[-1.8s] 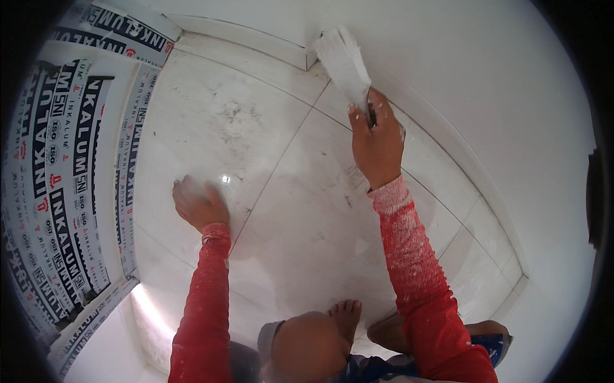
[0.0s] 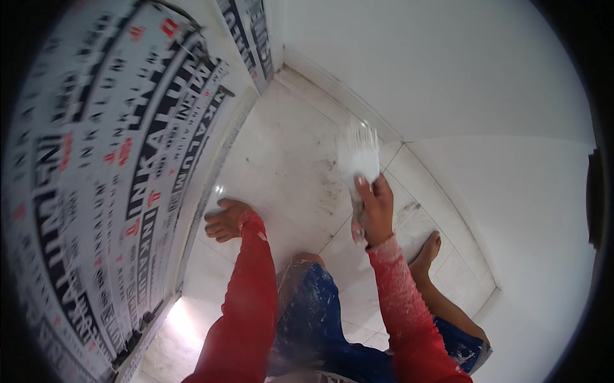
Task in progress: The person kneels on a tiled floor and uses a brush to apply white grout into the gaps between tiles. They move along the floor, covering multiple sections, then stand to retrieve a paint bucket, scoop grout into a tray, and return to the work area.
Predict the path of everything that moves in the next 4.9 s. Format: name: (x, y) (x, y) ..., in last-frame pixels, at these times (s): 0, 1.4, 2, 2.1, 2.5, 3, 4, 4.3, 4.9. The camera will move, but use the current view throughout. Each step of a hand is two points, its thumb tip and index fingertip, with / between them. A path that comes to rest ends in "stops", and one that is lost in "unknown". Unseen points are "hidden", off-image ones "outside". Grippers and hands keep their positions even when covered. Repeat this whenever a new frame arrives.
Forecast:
paint-covered brush: (362, 170) (386, 157) (335, 114) (322, 103) (285, 91) (293, 81) (299, 89) (311, 102) (297, 75)
right hand: (360, 178)/(358, 173) (389, 161)/(383, 161) (338, 113)/(336, 110) (323, 100)/(320, 99) (285, 89)/(285, 96) (298, 82)/(295, 87) (291, 93)/(299, 95) (305, 109)/(309, 109) (289, 83)/(300, 78)

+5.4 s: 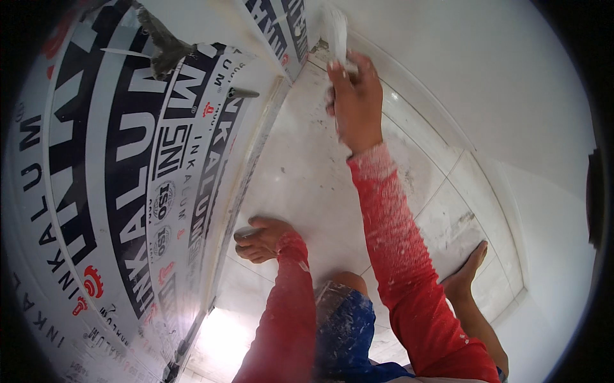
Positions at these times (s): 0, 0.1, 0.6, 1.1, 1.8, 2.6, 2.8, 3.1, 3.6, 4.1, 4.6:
paint-covered brush: (339, 50) (338, 48) (345, 44) (423, 114) (373, 105) (440, 147) (462, 172) (466, 188) (472, 187) (456, 170) (458, 176)
right hand: (330, 67)/(340, 59) (331, 64)/(342, 56) (337, 60)/(345, 57) (415, 134)/(423, 119) (378, 115)/(370, 116) (442, 158)/(434, 152) (463, 182)/(456, 177) (470, 196)/(461, 190) (470, 195)/(464, 189) (452, 170)/(450, 162) (458, 183)/(452, 182)

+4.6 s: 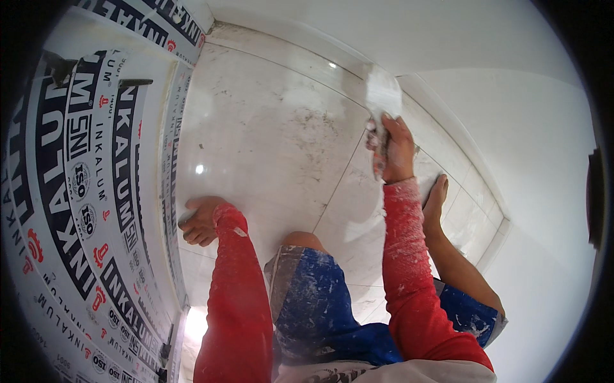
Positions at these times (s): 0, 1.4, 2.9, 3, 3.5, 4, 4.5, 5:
paint-covered brush: (383, 107) (242, 39) (370, 82) (393, 106) (396, 104) (393, 111) (383, 129) (234, 29)
right hand: (384, 115)/(378, 116) (237, 65)/(250, 33) (365, 106)/(377, 84) (387, 125)/(396, 104) (396, 122)/(397, 99) (400, 135)/(394, 108) (390, 156)/(387, 130) (235, 53)/(243, 28)

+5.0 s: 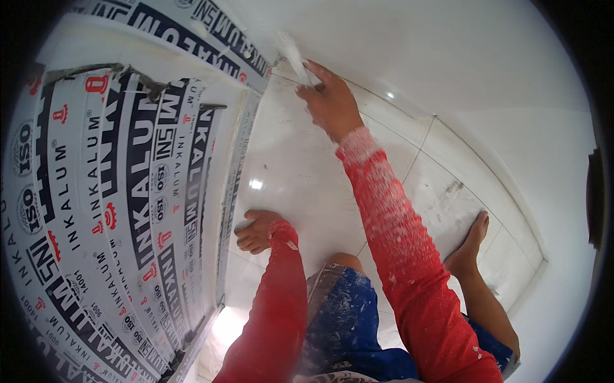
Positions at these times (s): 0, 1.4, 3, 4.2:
paint-covered brush: (298, 67) (441, 130) (525, 276) (534, 257)
left hand: (243, 223)/(233, 237) (249, 194)/(228, 203) (314, 266)/(318, 257) (274, 48)/(277, 51)
right hand: (299, 90)/(306, 66) (438, 154)/(445, 132) (523, 307)/(531, 283) (532, 290)/(537, 270)

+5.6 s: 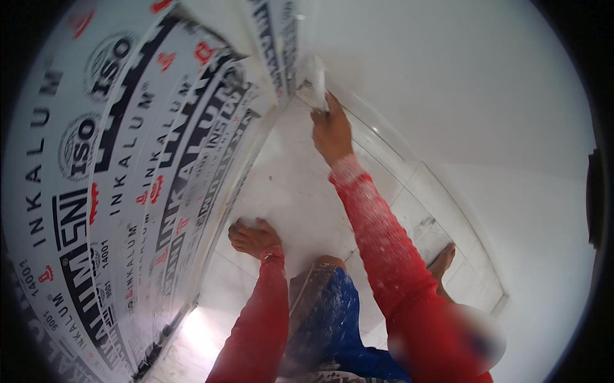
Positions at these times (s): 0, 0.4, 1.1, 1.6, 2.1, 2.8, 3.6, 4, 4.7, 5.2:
paint-covered brush: (319, 86) (397, 152) (435, 184) (484, 299) (474, 357) (442, 284) (438, 270) hidden hidden hidden
left hand: (256, 219)/(237, 220) (252, 218)/(235, 219) (241, 214)/(227, 216) (245, 206)/(230, 209) (265, 246)/(258, 239) unknown
right hand: (316, 112)/(328, 97) (391, 174)/(399, 156) (431, 201)/(436, 186) (476, 308)/(479, 300) (455, 373)/(467, 358) (431, 299)/(437, 287) (421, 285)/(423, 272) (391, 314)/(388, 308) outside outside

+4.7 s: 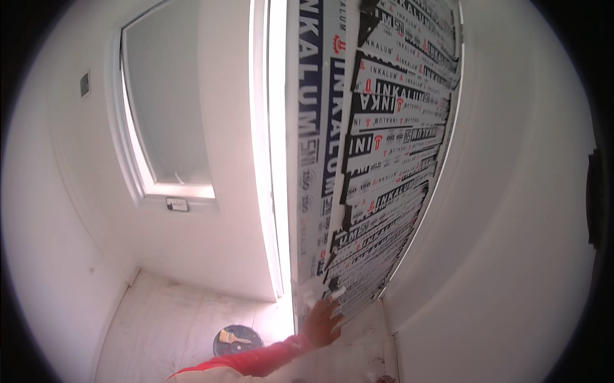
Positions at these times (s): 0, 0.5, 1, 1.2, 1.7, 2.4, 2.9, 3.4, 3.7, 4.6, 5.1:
paint-covered brush: hidden hidden hidden outside outside outside outside (231, 350) (242, 319) (310, 208) (323, 203)
door covered in printed protective film: (374, 153) (425, 194) (432, 190) (424, 198) (348, 271) (402, 257) stops
white rectangular plastic tray: outside outside outside outside outside outside outside (199, 341) (209, 316) (262, 209) (268, 176)
left hand: (337, 329)/(339, 315) (324, 335)/(327, 307) (328, 351)/(339, 321) (320, 359)/(335, 325) (314, 313)/(317, 292) outside (237, 382)/(254, 377) (180, 339)/(200, 330) (204, 296)/(208, 306) (256, 203)/(271, 206) (260, 173)/(269, 174)
right hand: (388, 381)/(381, 378) outside outside outside outside outside outside (232, 357)/(238, 358) (246, 324)/(250, 324) (318, 203)/(319, 206) (329, 195)/(331, 200)

